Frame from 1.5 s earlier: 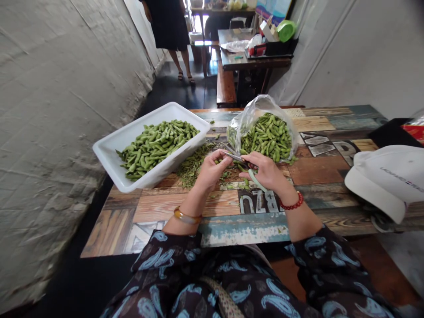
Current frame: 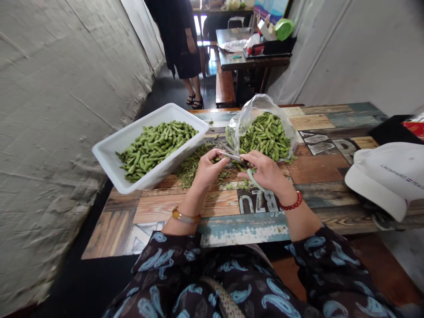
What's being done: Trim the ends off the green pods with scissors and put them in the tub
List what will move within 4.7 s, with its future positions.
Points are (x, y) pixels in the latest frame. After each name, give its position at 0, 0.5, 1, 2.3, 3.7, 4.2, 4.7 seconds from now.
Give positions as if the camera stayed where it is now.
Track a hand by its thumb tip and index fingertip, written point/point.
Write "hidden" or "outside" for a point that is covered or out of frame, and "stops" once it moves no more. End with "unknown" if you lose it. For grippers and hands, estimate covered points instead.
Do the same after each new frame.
scissors with pale green handles: (241, 160) (239, 164) (239, 165) (236, 163) (256, 153) (249, 156) (238, 161)
small bunch of green pods: hidden hidden hidden hidden (241, 165) (221, 160) (218, 159)
left hand: (230, 159)/(227, 160) (232, 160)/(228, 160) (234, 160)/(228, 158) (222, 150)/(221, 156) (246, 179)/(250, 178) (234, 160)/(231, 158) (232, 158)/(230, 156)
right hand: (239, 175)/(237, 159) (235, 178)/(234, 163) (235, 177)/(233, 163) (232, 178)/(232, 161) (246, 158)/(248, 147) (241, 165)/(243, 152) (235, 177)/(235, 160)

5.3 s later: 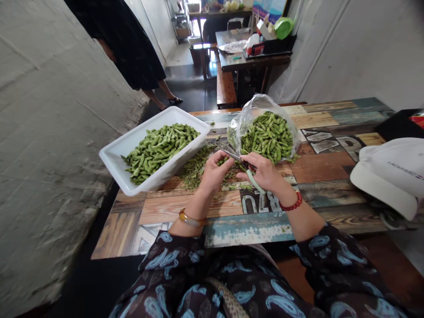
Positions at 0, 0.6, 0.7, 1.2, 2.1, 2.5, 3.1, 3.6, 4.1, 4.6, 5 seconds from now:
scissors with pale green handles: (242, 162) (242, 160) (242, 161) (241, 159) (258, 151) (257, 154) (242, 160) (241, 163) (244, 159) (242, 160) (241, 161)
small bunch of green pods: hidden hidden hidden hidden (240, 162) (232, 161) (218, 160) stops
left hand: (236, 159)/(232, 160) (221, 152)/(215, 154) (221, 152)/(215, 154) (227, 155)/(222, 156) (242, 161)/(244, 162) (236, 164)/(237, 165) (233, 159)/(229, 158) (236, 163)/(233, 161) (229, 158)/(222, 157) stops
right hand: (237, 176)/(237, 161) (237, 175)/(237, 159) (236, 176)/(237, 160) (236, 174)/(237, 160) (248, 157)/(250, 146) (246, 159)/(248, 148) (239, 177)/(238, 159) (238, 177)/(237, 163) (239, 171)/(240, 156) (237, 177)/(237, 159) (238, 174)/(238, 160)

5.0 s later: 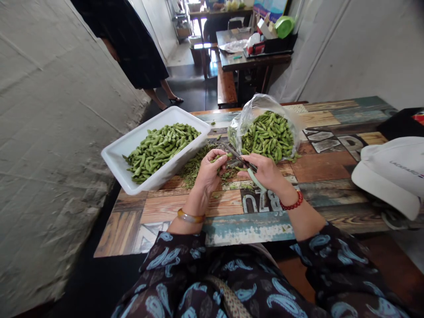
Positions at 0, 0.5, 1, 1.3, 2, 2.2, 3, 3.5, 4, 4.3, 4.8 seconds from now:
scissors with pale green handles: (242, 161) (256, 153) (256, 153) (256, 152) (241, 163) (240, 163) (240, 163) (241, 159) (240, 162) (239, 163) (260, 153)
left hand: (230, 158)/(223, 156) (197, 136)/(195, 136) (235, 162)/(235, 162) (241, 173)/(242, 173) (229, 159)/(230, 158) (231, 161)/(232, 160) (231, 161)/(230, 163) (221, 157)/(217, 155) (223, 159)/(219, 156) (226, 160)/(222, 158) (222, 159)/(220, 155)
right hand: (238, 173)/(239, 160) (246, 159)/(248, 147) (246, 159)/(248, 147) (246, 159)/(247, 148) (236, 177)/(235, 160) (236, 178)/(233, 160) (237, 175)/(235, 162) (235, 175)/(237, 158) (233, 178)/(235, 160) (233, 178)/(234, 161) (249, 158)/(251, 146)

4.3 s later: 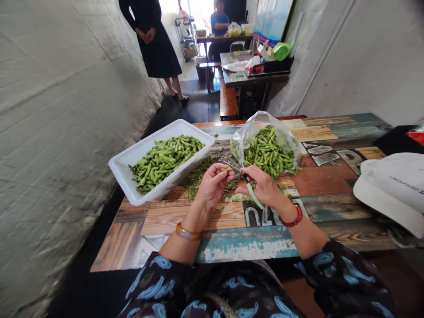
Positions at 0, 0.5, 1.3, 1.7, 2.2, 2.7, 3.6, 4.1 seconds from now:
scissors with pale green handles: (243, 175) (263, 166) (272, 161) (253, 171) (248, 174) stops
left hand: (230, 172)/(226, 169) (226, 170)/(224, 167) (256, 185)/(255, 185) (238, 168)/(235, 167) (242, 172)/(239, 171) (241, 173)/(238, 176) (238, 170)/(235, 169) (239, 171)/(235, 169)
right hand: (237, 190)/(238, 172) (252, 170)/(254, 158) (260, 162)/(262, 152) (246, 183)/(247, 166) (244, 190)/(242, 172) (245, 189)/(243, 176) (243, 187)/(241, 171) (242, 188)/(241, 171)

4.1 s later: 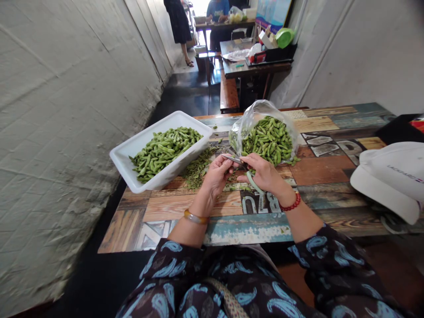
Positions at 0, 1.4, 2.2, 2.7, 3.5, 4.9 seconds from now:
scissors with pale green handles: (243, 163) (264, 153) (248, 162) (246, 164) (248, 162) (248, 160)
left hand: (235, 160)/(232, 159) (251, 175)/(246, 177) (239, 163)/(239, 161) (238, 164)/(239, 163) (234, 164)/(235, 163) (226, 156)/(220, 159)
right hand: (238, 178)/(237, 162) (253, 155)/(254, 146) (242, 176)/(242, 158) (244, 178)/(240, 161) (244, 175)/(242, 160) (243, 171)/(243, 156)

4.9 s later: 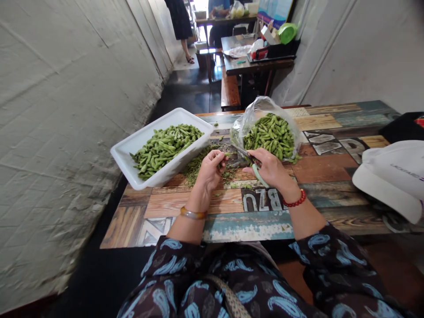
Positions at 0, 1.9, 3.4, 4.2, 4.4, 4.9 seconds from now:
scissors with pale green handles: (249, 157) (279, 141) (273, 143) (268, 150) (264, 150) (247, 163)
small bunch of green pods: hidden hidden hidden hidden (234, 161) (223, 155)
left hand: (227, 153)/(221, 157) (281, 182)/(279, 181) (242, 201)/(250, 192) (245, 176)/(246, 177) (237, 161)/(235, 165) (226, 154)/(227, 156)
right hand: (244, 168)/(244, 154) (267, 143)/(267, 133) (262, 149)/(264, 138) (257, 153)/(258, 142) (253, 155)/(255, 144) (241, 173)/(240, 159)

